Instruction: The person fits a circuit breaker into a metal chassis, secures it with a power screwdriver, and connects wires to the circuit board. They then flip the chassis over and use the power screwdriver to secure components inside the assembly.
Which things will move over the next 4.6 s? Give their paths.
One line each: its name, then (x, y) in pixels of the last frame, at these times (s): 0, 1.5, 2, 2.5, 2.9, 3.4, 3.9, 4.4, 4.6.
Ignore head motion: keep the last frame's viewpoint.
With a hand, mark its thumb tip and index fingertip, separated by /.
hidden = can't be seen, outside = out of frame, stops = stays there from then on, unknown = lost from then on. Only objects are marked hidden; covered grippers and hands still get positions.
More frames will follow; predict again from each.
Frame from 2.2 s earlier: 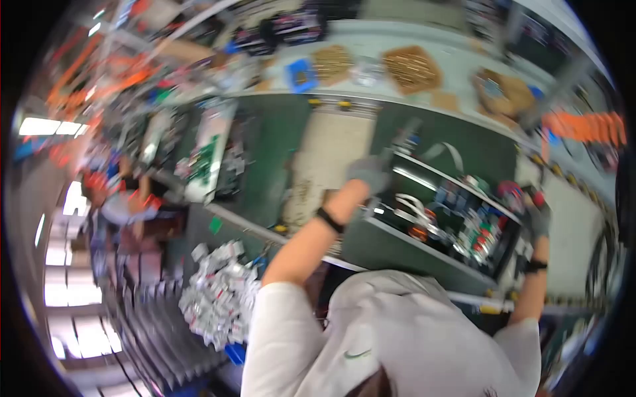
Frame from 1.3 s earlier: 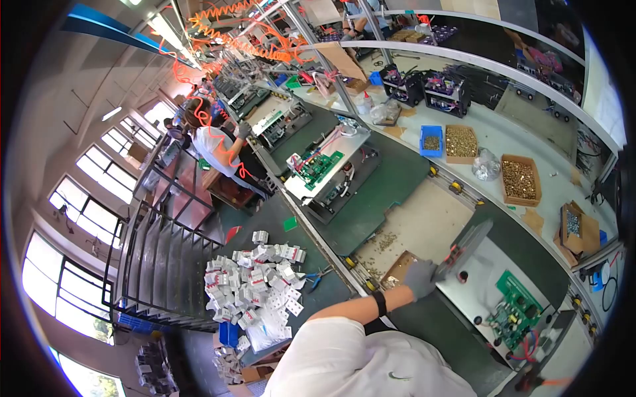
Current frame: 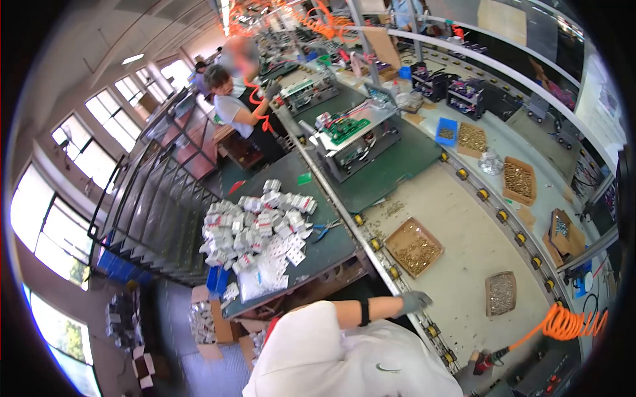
metal chassis with green circuit board: (353, 134) (353, 134) (360, 142) (401, 176) (450, 231) (473, 243) stops
dark green pallet: (378, 161) (366, 157) (381, 170) (404, 201) (443, 243) (451, 245) stops
red power screwdriver: (484, 362) (439, 271) (429, 245) (436, 272) (467, 323) (482, 336) hidden hidden hidden
gray ribbon cable: hidden hidden (390, 114) (390, 114) (390, 114) (390, 114) (497, 244) (486, 250) (479, 241)
left hand: (423, 310)/(431, 305) (348, 202)/(336, 182) (357, 219)/(350, 203) (391, 270)/(383, 247) (383, 273)/(387, 271) (417, 228)/(422, 228) (434, 220)/(440, 222) (424, 221)/(431, 223) (463, 208)/(466, 211)
right hand: (475, 354)/(482, 352) (424, 267)/(435, 262) (412, 246)/(421, 239) (420, 271)/(427, 267) (456, 317)/(463, 318) (474, 335)/(481, 343) (493, 233)/(500, 228) (486, 231)/(487, 225) (482, 225)/(485, 219)

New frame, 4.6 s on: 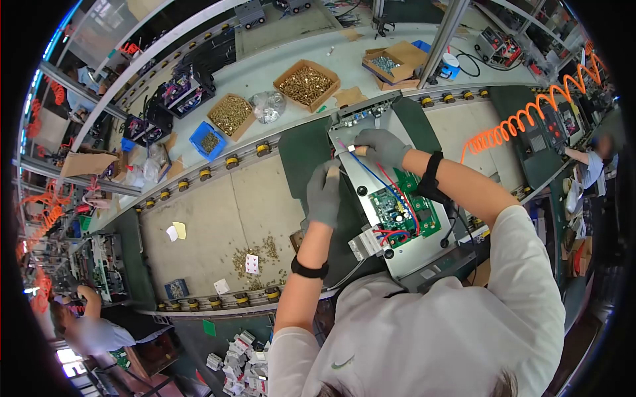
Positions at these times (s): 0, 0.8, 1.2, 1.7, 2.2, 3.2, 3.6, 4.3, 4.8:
gray ribbon cable: (354, 149) (351, 153) (353, 136) (350, 135) (351, 135) (347, 132) (362, 136) (394, 145) (394, 145)
red and blue wires: (386, 182) (386, 182) (386, 182) (386, 182) (386, 182) (386, 182) (386, 182) (439, 183) (405, 199)
black wire: (327, 245) (327, 245) (327, 245) (327, 245) (327, 245) (327, 245) (327, 245) (327, 245) (364, 241)
left hand: (335, 170)/(338, 166) (344, 153)/(339, 151) (345, 161)/(322, 148) (346, 164)/(328, 155) (346, 162)/(328, 158) (345, 164)/(332, 163) (340, 166)/(330, 166) (310, 241)/(312, 233) (318, 272)/(318, 266)
right hand: (360, 150)/(355, 144) (350, 156)/(351, 149) (351, 137)/(356, 138) (347, 138)/(352, 142) (346, 137)/(352, 145) (341, 134)/(347, 142) (356, 145)/(362, 143) (434, 185)/(433, 186) (440, 214)/(439, 218)

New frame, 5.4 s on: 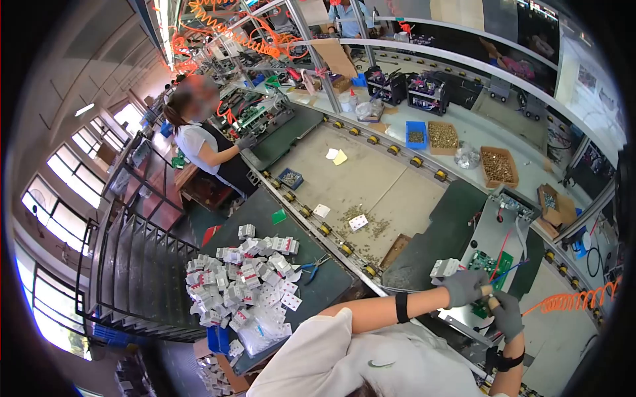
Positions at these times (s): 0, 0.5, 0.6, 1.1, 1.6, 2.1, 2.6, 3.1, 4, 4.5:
black wire: (492, 301) (489, 308) (490, 309) (496, 312) (495, 324) (485, 320) (486, 321) (489, 322) (489, 323) (506, 332)
left hand: (488, 289)/(481, 284) (486, 301)/(487, 295) (485, 304)/(486, 297) (478, 309)/(488, 294) (465, 324)/(463, 315) (465, 316)/(464, 313) (465, 318)/(465, 313) (466, 318)/(465, 313) (452, 297)/(455, 292) (392, 272)/(395, 272)
right hand: (492, 300)/(488, 301) (488, 308)/(489, 306) (489, 309)/(490, 305) (496, 307)/(494, 305) (501, 312)/(503, 310) (493, 313)/(493, 309) (489, 311)/(491, 310) (491, 311)/(492, 310) (487, 311)/(487, 305) (451, 322)/(459, 324)

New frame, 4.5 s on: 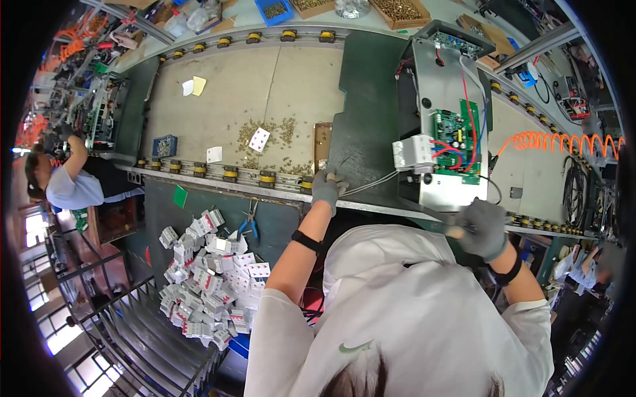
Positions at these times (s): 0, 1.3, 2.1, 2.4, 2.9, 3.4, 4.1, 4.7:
white circuit breaker: (413, 153) (436, 176) (525, 187) (541, 224) (514, 198) (500, 209) stops
left hand: (332, 173)/(335, 170) (423, 198)/(433, 171) (512, 219)/(522, 165) (513, 232)/(538, 188) (497, 211)/(518, 177) (491, 211)/(509, 194) (488, 223)/(508, 198) (482, 210)/(508, 198)
right hand: (454, 224)/(464, 222) (453, 184)/(449, 155) (517, 216)/(528, 199) (539, 224)/(554, 211) (539, 224)/(541, 215) (516, 222)/(519, 209) (511, 220)/(517, 206) (496, 223)/(520, 215)

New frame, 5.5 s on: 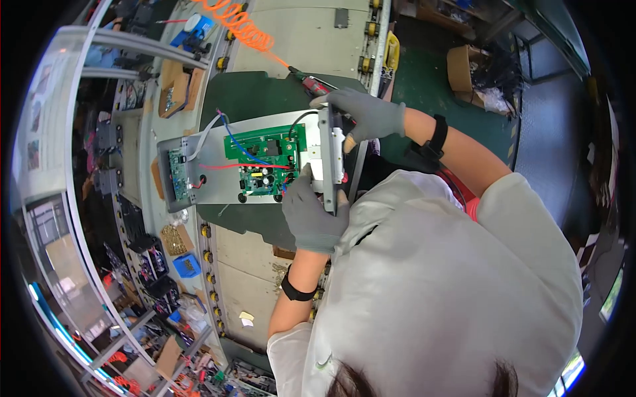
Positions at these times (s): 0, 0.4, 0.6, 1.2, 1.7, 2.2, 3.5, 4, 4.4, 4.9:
red power screwdriver: (313, 85) (313, 85) (313, 85) (313, 85) (313, 85) (313, 85) (378, 76) (440, 151) (415, 187) (416, 209)
left hand: (340, 194)/(306, 166) (324, 226)/(283, 208) (283, 265)/(270, 268) (301, 268)/(297, 269) (301, 272)/(296, 270) (290, 285)/(287, 282) (280, 287)/(284, 286) (387, 212)/(407, 191) (354, 210)/(377, 200) (360, 223)/(366, 208)
right hand: (348, 152)/(316, 102) (348, 135)/(319, 94) (362, 80)/(348, 82) (388, 120)/(384, 112) (403, 120)/(401, 111) (390, 91)/(388, 85) (384, 96)/(377, 84) (430, 178)/(418, 145) (419, 199)/(394, 193) (413, 198)/(399, 183)

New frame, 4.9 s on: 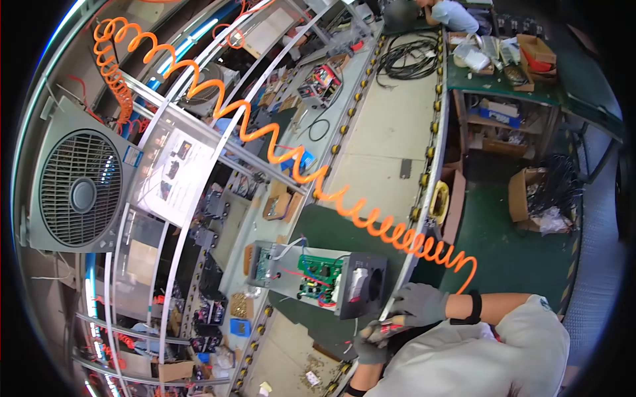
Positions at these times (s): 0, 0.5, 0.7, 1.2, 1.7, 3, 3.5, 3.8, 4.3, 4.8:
red power screwdriver: (396, 326) (410, 311) (417, 300) (437, 295) (441, 299) (424, 319) (401, 328) (392, 327) (376, 323) (386, 322)
left hand: (364, 330)/(375, 323) (380, 309)/(390, 303) (373, 310)/(381, 300) (373, 309)/(380, 303) (371, 306)/(378, 300) (318, 370)/(324, 368) (327, 377)/(325, 372) (329, 370)/(330, 375) (332, 368)/(334, 372) (313, 353)/(321, 358)
right hand: (397, 319)/(393, 307) (409, 312)/(418, 325) (424, 303)/(434, 314) (443, 299)/(455, 309) (445, 306)/(457, 311) (438, 323)/(438, 319) (416, 330)/(422, 327) (406, 330)/(411, 325) (389, 325)/(399, 323) (400, 327)/(404, 318)

